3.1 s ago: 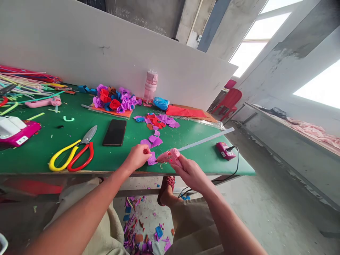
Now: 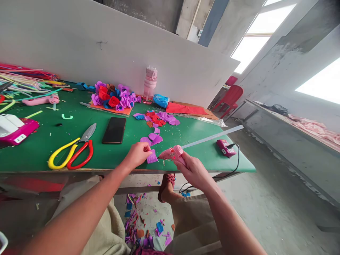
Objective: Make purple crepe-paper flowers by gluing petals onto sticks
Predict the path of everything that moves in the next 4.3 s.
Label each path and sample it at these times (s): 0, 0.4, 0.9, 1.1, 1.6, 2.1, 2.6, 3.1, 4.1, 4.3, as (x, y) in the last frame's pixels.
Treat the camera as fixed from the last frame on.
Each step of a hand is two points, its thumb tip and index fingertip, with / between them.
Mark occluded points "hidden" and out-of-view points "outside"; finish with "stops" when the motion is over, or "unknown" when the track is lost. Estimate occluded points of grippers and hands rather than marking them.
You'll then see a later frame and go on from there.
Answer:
pink hot glue gun: (173, 154) (169, 154) (168, 155) (170, 154) (169, 154) (167, 155) (168, 155) (164, 156) (192, 143) (190, 145)
purple paper flower on a stick: (146, 140) (146, 140) (146, 140) (146, 140) (146, 140) (145, 140) (145, 140) (145, 140) (146, 127) (142, 124)
purple crepe-paper petal: (152, 157) (151, 156) (151, 157) (152, 157) (152, 157) (151, 156) (151, 157) (150, 156) (151, 146) (147, 147)
left hand: (150, 153)/(147, 155) (151, 153)/(148, 155) (150, 153)/(147, 155) (150, 153)/(147, 155) (150, 153)/(148, 155) (151, 153)/(148, 155) (151, 153)/(148, 155) (153, 153)/(148, 155) (149, 144)/(143, 143) (145, 143)/(139, 143)
right hand: (176, 161)/(179, 164) (171, 161)/(176, 166) (171, 161)/(174, 166) (173, 160)/(177, 165) (172, 160)/(176, 166) (170, 162)/(173, 166) (171, 162)/(174, 167) (166, 163)/(169, 166) (191, 142)/(192, 151) (188, 143)/(191, 149)

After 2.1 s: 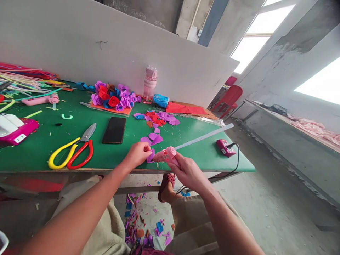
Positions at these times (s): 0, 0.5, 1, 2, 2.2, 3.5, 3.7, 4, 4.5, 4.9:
pink hot glue gun: (167, 155) (169, 154) (164, 155) (192, 143) (190, 145) stops
purple paper flower on a stick: (146, 140) (145, 140) (145, 140) (147, 126) (142, 123) (140, 129) (138, 125) (140, 126) (144, 129) (144, 129)
purple crepe-paper petal: (151, 156) (151, 157) (150, 156) (151, 146) (147, 147) (153, 123) (151, 125) (147, 128) stops
left hand: (151, 153)/(148, 155) (151, 152)/(148, 155) (153, 153)/(148, 155) (149, 143)/(144, 142) (145, 143)/(139, 143) (137, 137)/(136, 139) (138, 138)/(136, 139) (140, 139)/(138, 140) (143, 141)/(141, 142) (143, 141)/(141, 143)
right hand: (171, 161)/(173, 166) (171, 161)/(174, 166) (166, 162)/(169, 166) (191, 142)/(192, 151) (188, 143)/(191, 149) (157, 126)/(151, 133) (156, 127)/(150, 135) (151, 129)/(149, 139) (151, 130)/(151, 140) (151, 129)/(146, 139)

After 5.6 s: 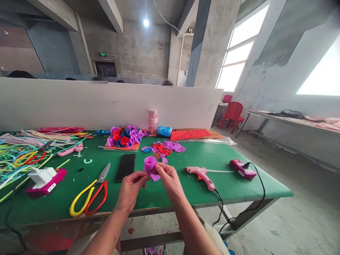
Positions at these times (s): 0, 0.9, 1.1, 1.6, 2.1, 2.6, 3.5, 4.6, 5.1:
right hand: (155, 165)/(152, 175) (155, 165)/(151, 174) (154, 165)/(151, 175) (155, 165)/(155, 176) (155, 165)/(154, 175) (156, 165)/(153, 176) (154, 166)/(153, 177) (154, 171)/(153, 179) (146, 177)/(143, 177)

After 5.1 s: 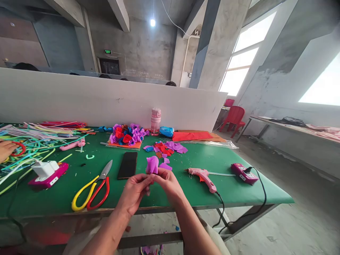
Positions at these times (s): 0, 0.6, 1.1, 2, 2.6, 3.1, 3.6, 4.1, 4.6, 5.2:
purple paper flower on a stick: (152, 166) (148, 166) (142, 168) (146, 165) (144, 168) (147, 166) (152, 165) (151, 165) (150, 165) (147, 167)
left hand: (153, 177)/(153, 180) (139, 167)/(143, 169) (125, 162)/(137, 162) (144, 172)/(142, 176) (143, 171)/(142, 175) (145, 173)/(146, 170) (154, 174)/(154, 169) (155, 173)/(154, 167) (154, 174)/(152, 168) (154, 173)/(152, 170)
right hand: (150, 175)/(147, 175) (150, 174)/(147, 178) (146, 176)/(147, 178) (149, 173)/(148, 174) (148, 175)/(148, 174) (151, 174)/(150, 170) (155, 174)/(155, 172) (157, 174)/(155, 173) (157, 175)/(153, 170) (156, 180)/(153, 169)

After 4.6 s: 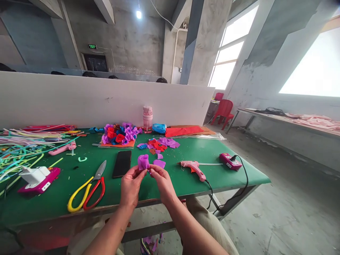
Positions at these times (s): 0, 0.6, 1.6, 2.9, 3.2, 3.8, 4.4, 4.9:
pink hot glue gun: (193, 166) (193, 166) hidden (157, 168) (157, 168) (161, 166) (175, 159) (190, 160)
left hand: (147, 170)/(145, 164) (147, 169)/(145, 166) (148, 174)/(146, 170) (146, 174)/(145, 173) (146, 175)/(145, 174) (146, 174)/(145, 172) (144, 173)/(143, 169) (144, 173)/(143, 169)

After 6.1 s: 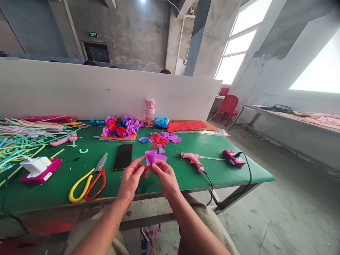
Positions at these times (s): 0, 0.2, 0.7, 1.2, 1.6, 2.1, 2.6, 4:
purple paper flower on a stick: (151, 157) (149, 160) (147, 160) (146, 161) (146, 162) (145, 165) (144, 163) (141, 159)
left hand: (147, 166)/(147, 157) (147, 163)/(147, 159) (147, 166)/(148, 160) (147, 167)/(147, 161) (148, 168)/(147, 161) (136, 162)/(140, 166) (143, 167)/(145, 165) (146, 165)/(144, 163)
right hand: (152, 164)/(151, 163) (151, 167)/(150, 166) (150, 168)/(150, 168) (148, 169)/(149, 169) (149, 169)/(149, 169) (153, 171)/(150, 168) (152, 169)/(149, 166) (148, 177)/(144, 163)

